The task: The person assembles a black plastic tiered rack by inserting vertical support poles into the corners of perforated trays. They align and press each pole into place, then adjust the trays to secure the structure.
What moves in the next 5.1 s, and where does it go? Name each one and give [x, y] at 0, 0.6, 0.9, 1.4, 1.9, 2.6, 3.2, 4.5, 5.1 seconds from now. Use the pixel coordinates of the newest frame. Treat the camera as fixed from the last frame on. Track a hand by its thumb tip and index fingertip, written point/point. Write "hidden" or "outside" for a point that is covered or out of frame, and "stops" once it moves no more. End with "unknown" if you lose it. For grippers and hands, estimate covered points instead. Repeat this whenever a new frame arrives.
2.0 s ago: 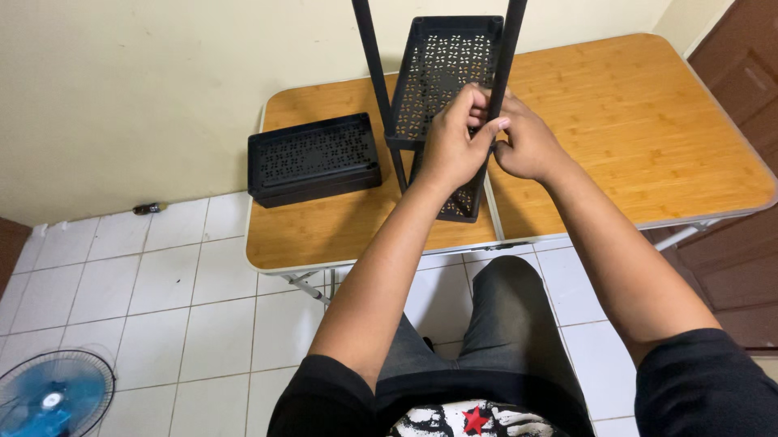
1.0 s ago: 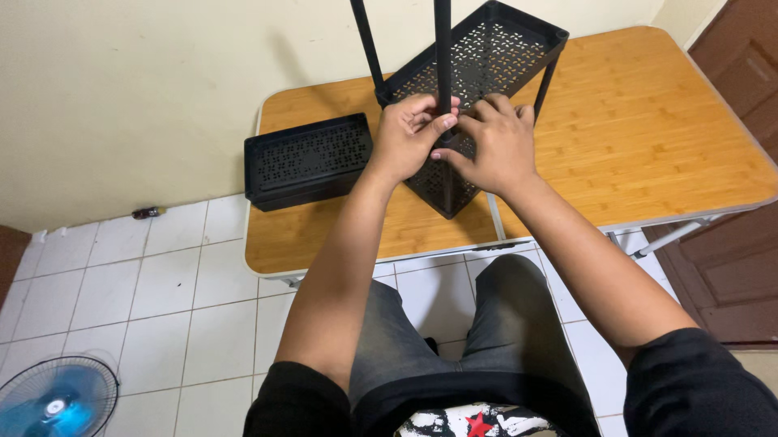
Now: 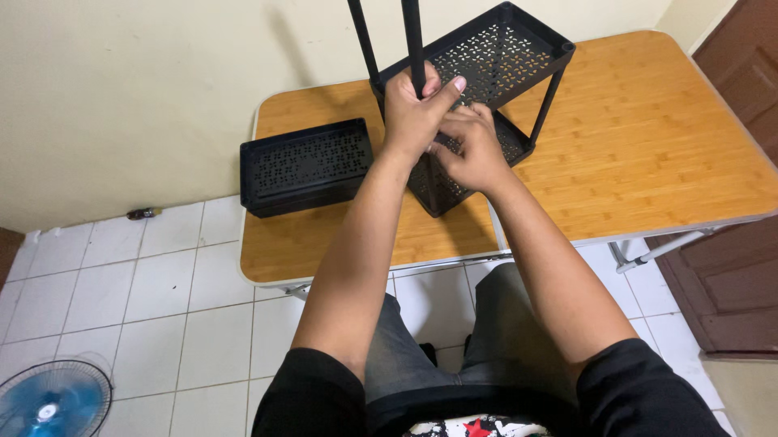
left hand: [461, 82]/[429, 97] [434, 58]/[438, 77] [434, 75]/[439, 59] [456, 60]/[430, 88] [429, 43]/[426, 87] [415, 52]/[435, 76] [433, 37]/[427, 86] [439, 42]/[438, 81] [413, 46]/[429, 65]
right hand: [432, 152]/[430, 138] [434, 144]/[438, 132] [441, 147]/[435, 130] [432, 149]/[435, 133] [428, 137]/[435, 130] [433, 143]/[434, 128] [427, 135]/[432, 127] [431, 144]/[434, 130] [433, 146]/[441, 140]

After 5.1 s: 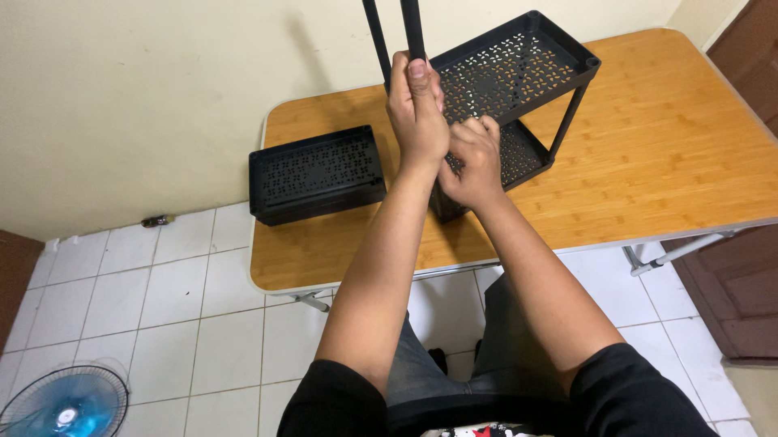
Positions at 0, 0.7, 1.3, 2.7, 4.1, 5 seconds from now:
black plastic tiered rack: [494, 104] [495, 106] [499, 106] [506, 108] [508, 113] [509, 116]
left hand: [416, 62]/[432, 79] [449, 50]/[444, 91] [404, 54]/[436, 74] [440, 48]/[428, 96] [454, 65]/[437, 98] [412, 58]/[433, 84]
right hand: [437, 158]/[445, 152] [435, 157]/[440, 146] [438, 145]/[437, 138] stops

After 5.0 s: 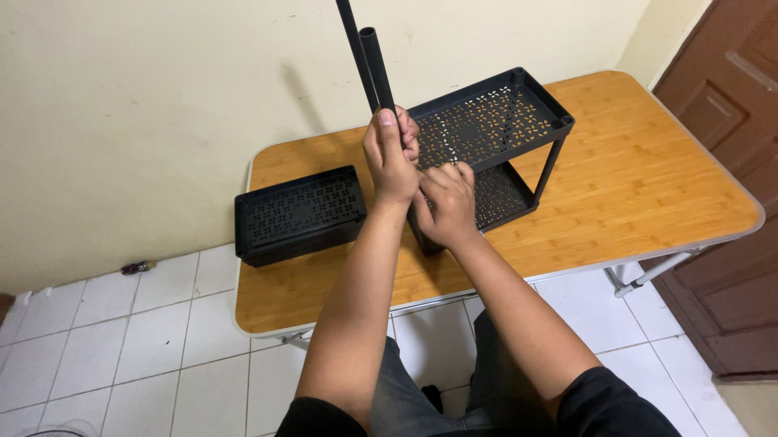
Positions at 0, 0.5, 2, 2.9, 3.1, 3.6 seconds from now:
left hand: [385, 108]/[406, 129] [424, 108]/[408, 140] [419, 112]/[410, 141] [391, 114]/[410, 124] [398, 114]/[408, 128] [420, 106]/[401, 142]

